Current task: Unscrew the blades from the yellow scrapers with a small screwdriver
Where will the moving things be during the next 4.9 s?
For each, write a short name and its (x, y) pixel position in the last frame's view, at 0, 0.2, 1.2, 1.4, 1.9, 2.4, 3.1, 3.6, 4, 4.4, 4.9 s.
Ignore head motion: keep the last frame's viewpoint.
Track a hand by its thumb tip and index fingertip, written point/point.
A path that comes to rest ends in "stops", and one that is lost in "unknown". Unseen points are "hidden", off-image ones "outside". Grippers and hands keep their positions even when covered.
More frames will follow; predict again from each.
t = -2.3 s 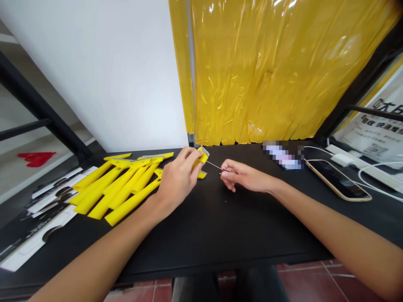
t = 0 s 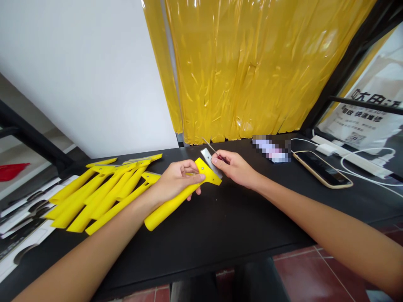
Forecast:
small screwdriver: (216, 153) (224, 153) (217, 161) (218, 161) (218, 164) (218, 172) (219, 173) (233, 153) (241, 155) (205, 184) (239, 141)
yellow scraper: (181, 196) (179, 193) (197, 168) (197, 166) (196, 160) (202, 176) (204, 179) (183, 185) (175, 184) (195, 182) (234, 143)
yellow scraper: (146, 197) (146, 197) (146, 197) (146, 197) (146, 197) (146, 197) (146, 197) (146, 197) (146, 197) (146, 197) (173, 176)
metal scraper blade: (212, 164) (223, 163) stops
small yellow clamp plate: (208, 172) (204, 169) (204, 168) (202, 165) (201, 160) (208, 175) (211, 177) (229, 154) (239, 156) (238, 161) (238, 161)
left hand: (210, 177)/(199, 174) (206, 172)/(195, 170) (197, 176)/(202, 170) (197, 173)/(203, 166) (194, 172)/(206, 162) (201, 183)/(202, 177) (200, 185)/(203, 184) (196, 174)/(198, 170) (189, 161)/(182, 160) (190, 159)/(185, 157) (191, 174)/(192, 161)
right hand: (211, 160)/(215, 166) (220, 156)/(224, 163) (208, 169)/(222, 176) (210, 167)/(219, 174) (208, 167)/(204, 180) (210, 191)/(204, 163) (215, 196)/(205, 163) (229, 168)/(228, 144) (240, 166)/(238, 146) (202, 192)/(213, 195) (237, 152)/(243, 159)

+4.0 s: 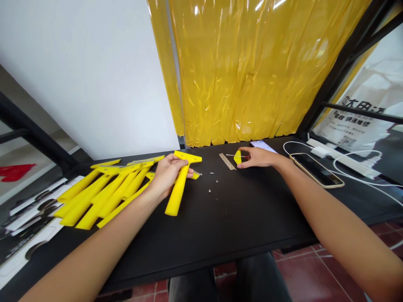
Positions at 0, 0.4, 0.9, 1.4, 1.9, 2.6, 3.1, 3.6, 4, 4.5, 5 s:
small screwdriver: (240, 156) (206, 183) (238, 142) (259, 158) (224, 141) (208, 165) (201, 170) (206, 171) (209, 175) (196, 177) (209, 152)
yellow scraper: (179, 182) (198, 180) (234, 144) (252, 160) stops
yellow scraper: (196, 175) (196, 175) (177, 176) (166, 188) (170, 184) (159, 180) (169, 184) (172, 185) (167, 179) (168, 180) (170, 186)
left hand: (191, 161)/(184, 160) (193, 159)/(187, 157) (193, 174)/(194, 161) (182, 177)/(180, 167) (187, 168)/(172, 149) (180, 153)/(179, 158) (185, 157)/(187, 159) (189, 159)/(189, 166) (179, 155)/(177, 161) (182, 156)/(179, 164) (187, 161)/(186, 164)
right hand: (239, 166)/(237, 148) (204, 190)/(214, 193) (236, 153)/(242, 159) (252, 162)/(260, 165) (227, 140)/(223, 143) (209, 166)/(210, 174) (205, 173)/(207, 183) (208, 174)/(206, 183) (206, 191)/(204, 176) (198, 178)/(201, 179) (213, 158)/(207, 159)

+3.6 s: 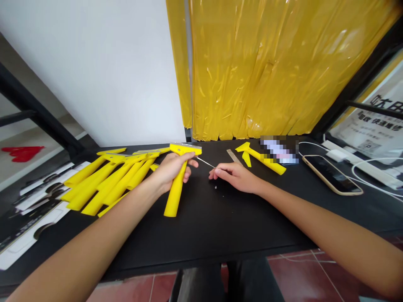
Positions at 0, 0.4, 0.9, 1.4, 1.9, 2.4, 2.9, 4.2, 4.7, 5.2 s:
small screwdriver: (213, 167) (216, 171) (202, 171) (218, 147) (222, 157) (220, 162) (217, 168) (225, 160) (231, 160) (227, 163)
yellow scraper: (178, 179) (173, 172) (175, 173) (176, 179) (177, 181) (176, 183) (177, 189) (179, 187) (182, 189) (183, 192)
left hand: (197, 153)/(197, 160) (187, 148)/(184, 154) (190, 149)/(186, 157) (194, 155)/(193, 158) (197, 155)/(197, 161) (199, 160)/(197, 168) (200, 162)/(197, 172) (201, 159)/(199, 169) (206, 164)/(203, 173) (205, 166)/(205, 174)
right hand: (216, 170)/(213, 179) (212, 187)/(211, 172) (204, 173)/(207, 174) (223, 154)/(215, 154) (224, 162)/(221, 161) (221, 163)/(218, 162) (218, 170)/(227, 176) (230, 161)/(223, 148) (234, 157)/(231, 142) (230, 162)/(225, 148)

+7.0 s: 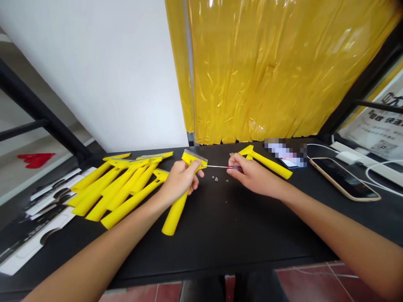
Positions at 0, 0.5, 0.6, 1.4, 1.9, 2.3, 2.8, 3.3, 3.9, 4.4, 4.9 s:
small screwdriver: (227, 167) (231, 174) (231, 174) (231, 171) (233, 166) (247, 146) (241, 157) (238, 159) (235, 164) (234, 165) (237, 162)
yellow scraper: (182, 195) (185, 201) (185, 200) (185, 200) (186, 201) (183, 183) (190, 182) (190, 182) (190, 174) stops
left hand: (201, 160)/(203, 175) (208, 169)/(208, 185) (210, 170)/(209, 187) (213, 172)/(211, 188) (214, 174)/(213, 188) (207, 170)/(207, 171) (206, 180)/(212, 179) stops
right hand: (227, 171)/(232, 172) (232, 176)/(236, 179) (233, 176)/(237, 178) (232, 171)/(227, 169) (234, 164)/(232, 162) (258, 133)/(252, 141) (246, 146)/(243, 154) (239, 153)/(238, 158) (234, 159)/(234, 162) stops

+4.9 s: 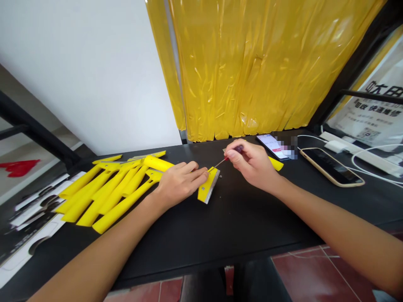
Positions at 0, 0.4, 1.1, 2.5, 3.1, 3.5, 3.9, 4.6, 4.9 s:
small screwdriver: (227, 158) (225, 159) (237, 151) (229, 176) (227, 176) (226, 177) (227, 178) (225, 164) (212, 171)
yellow scraper: (181, 173) (181, 173) (184, 194) (189, 219) (188, 222) (188, 221) (189, 222) (181, 206) (172, 187)
left hand: (201, 178)/(207, 175) (199, 176)/(206, 175) (202, 162)/(200, 164) (222, 197)/(222, 195) (222, 196)/(222, 194) (223, 196)/(221, 193) (223, 197)/(220, 193) (207, 174)/(202, 170) (193, 162)/(184, 159)
right hand: (226, 154)/(226, 157) (227, 154)/(227, 156) (251, 149)/(242, 150) (228, 168)/(232, 172) (229, 171)/(222, 159) (230, 173)/(219, 158) (227, 171)/(216, 152) (227, 163)/(222, 162) (212, 172)/(222, 188)

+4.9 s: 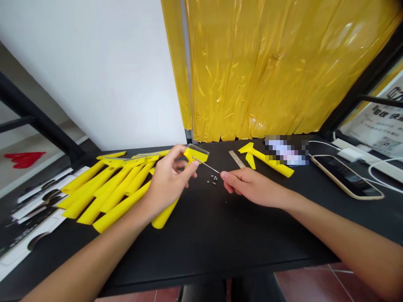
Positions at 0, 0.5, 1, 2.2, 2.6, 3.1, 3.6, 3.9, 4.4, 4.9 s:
small screwdriver: (220, 174) (220, 168) (220, 169) (219, 168) (226, 167) (233, 171) (235, 170) (234, 153) (230, 152) (234, 159)
yellow scraper: (178, 189) (178, 182) (180, 180) (180, 181) (182, 193) (192, 214) (191, 212) (184, 203) (182, 177) (179, 180)
left hand: (201, 164)/(192, 160) (194, 164)/(194, 159) (194, 164)/(197, 157) (195, 164)/(197, 163) (200, 164)/(199, 169) (220, 184)/(217, 191) (223, 188)/(220, 193) (217, 183)/(213, 180) (201, 171)/(203, 162) (201, 178)/(205, 178)
right hand: (220, 175)/(230, 193) (224, 166)/(227, 180) (221, 169)/(224, 180) (222, 168)/(221, 175) (229, 167)/(226, 165) (232, 167)/(232, 160) (237, 163)/(234, 163) (242, 154)/(240, 152) (228, 162)/(227, 159) (235, 155)/(234, 157)

